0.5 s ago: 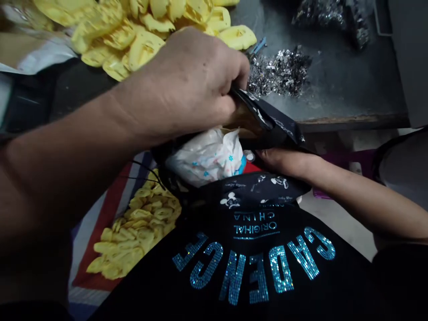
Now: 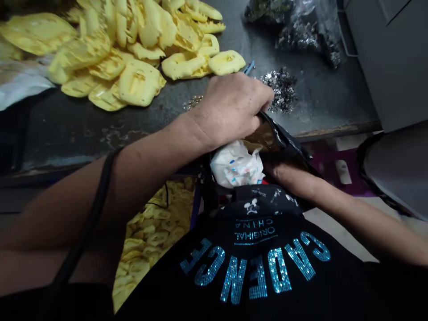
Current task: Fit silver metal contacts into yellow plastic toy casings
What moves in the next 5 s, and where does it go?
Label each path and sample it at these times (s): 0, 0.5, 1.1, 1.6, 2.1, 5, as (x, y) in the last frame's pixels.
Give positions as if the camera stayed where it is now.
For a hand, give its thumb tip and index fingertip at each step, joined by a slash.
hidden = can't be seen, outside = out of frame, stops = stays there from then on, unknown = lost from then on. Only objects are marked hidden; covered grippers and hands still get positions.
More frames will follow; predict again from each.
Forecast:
black bag with white cartoon print: (257, 178) (271, 171) (283, 184) (280, 187) (280, 181) (262, 168)
crumpled white packet with blue print: (237, 166) (237, 166) (237, 166) (262, 183) hidden hidden
left hand: (246, 112)/(260, 112) (269, 105)/(275, 106) (297, 126)/(293, 124) (285, 126)/(276, 121) (290, 122)/(281, 119) (237, 178)/(230, 177)
right hand: (267, 169)/(260, 173) (273, 172)/(264, 169) (302, 178)/(285, 167) (294, 190)/(285, 187) unknown

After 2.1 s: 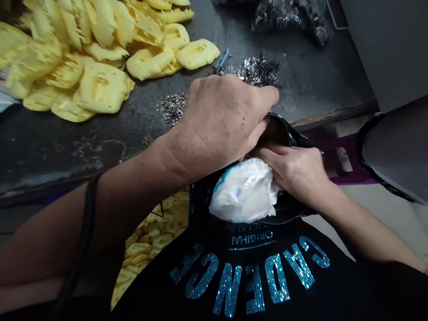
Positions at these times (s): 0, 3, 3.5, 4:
black bag with white cartoon print: (261, 183) (248, 168) (250, 168) (246, 169)
left hand: (262, 116)/(257, 113) (221, 181)/(216, 179) (226, 174)/(225, 177) (216, 179)/(217, 188)

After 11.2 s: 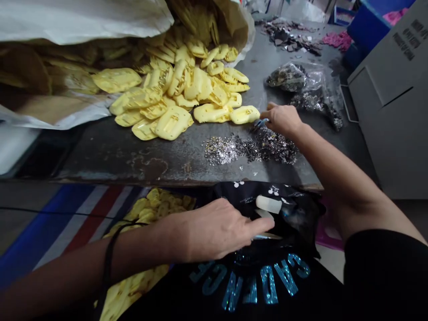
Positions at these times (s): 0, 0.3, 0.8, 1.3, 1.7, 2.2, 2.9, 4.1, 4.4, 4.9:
blue thread snips: (259, 124) (261, 123) (265, 120) (269, 117) (295, 168) hidden hidden hidden hidden hidden
blue thread snips: (263, 236) (256, 226) (271, 226) (264, 233) (226, 190) (199, 170) (177, 154) stops
teal spool of white tape: hidden hidden hidden hidden hidden (307, 217) (259, 173) (264, 172) (262, 175) (264, 175)
left hand: (247, 233)/(265, 226) (244, 229)/(258, 219) (263, 227)/(270, 229) (255, 229)/(264, 227) (228, 175)/(227, 179) unknown
right hand: (267, 123)/(263, 120) (263, 119)/(261, 120) (261, 118)/(260, 122) (280, 121)/(276, 121) (302, 169)/(301, 170) (293, 217)/(288, 206) (257, 189)/(261, 157) (269, 175)/(271, 170) (269, 182)/(271, 173) (264, 186)/(266, 179)

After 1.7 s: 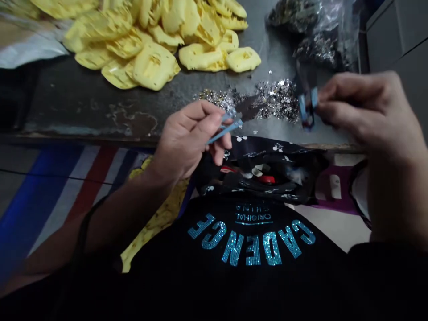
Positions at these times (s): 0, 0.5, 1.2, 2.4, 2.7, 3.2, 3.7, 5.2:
blue thread snips: (227, 128) (194, 115) (165, 105) stops
teal spool of white tape: hidden (311, 159) (262, 118) (267, 116) (266, 118) (267, 120) (269, 120) (268, 112)
right hand: (311, 110)/(310, 112) (297, 160)/(291, 153) (260, 133)/(264, 101) (273, 121)/(275, 116) (273, 127)/(276, 116) (267, 131)/(270, 126) (276, 124)/(270, 121) (267, 126)/(268, 97)

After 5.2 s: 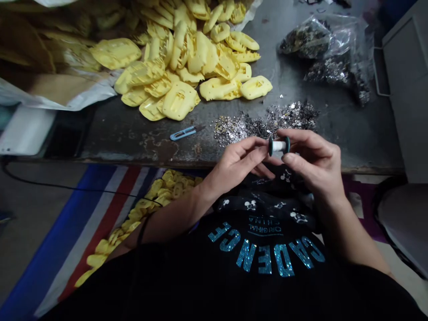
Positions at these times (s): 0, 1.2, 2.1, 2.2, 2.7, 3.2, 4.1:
teal spool of white tape: (279, 146) (267, 159) (270, 163) (270, 163) (273, 166) (272, 170) (272, 171)
left hand: (270, 151)/(273, 148) (271, 171)/(276, 150) (279, 175)/(279, 157) (279, 174)/(276, 161) (276, 171)/(276, 168) stops
right hand: (277, 161)/(279, 133) (273, 161)/(279, 165) (274, 172)/(279, 170) (272, 173)/(279, 171) (266, 173)/(277, 172) (268, 179)/(275, 175) (273, 172)/(280, 172)

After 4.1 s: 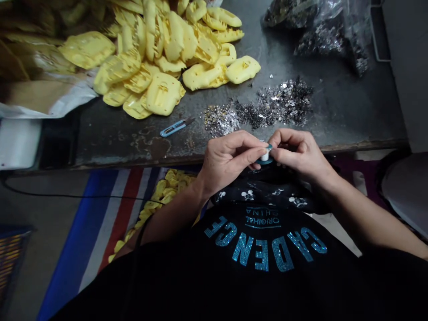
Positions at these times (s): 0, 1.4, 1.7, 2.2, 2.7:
teal spool of white tape: (265, 154) (262, 153) (259, 144) (264, 154) (260, 158)
left hand: (267, 152)/(267, 153) (266, 161)/(269, 147) (259, 154)/(260, 134) (268, 168)/(274, 150) (269, 174)/(269, 155)
right hand: (267, 156)/(274, 155) (264, 161)/(271, 156) (272, 147)/(276, 154) (279, 152)/(283, 160) (275, 157)/(278, 165)

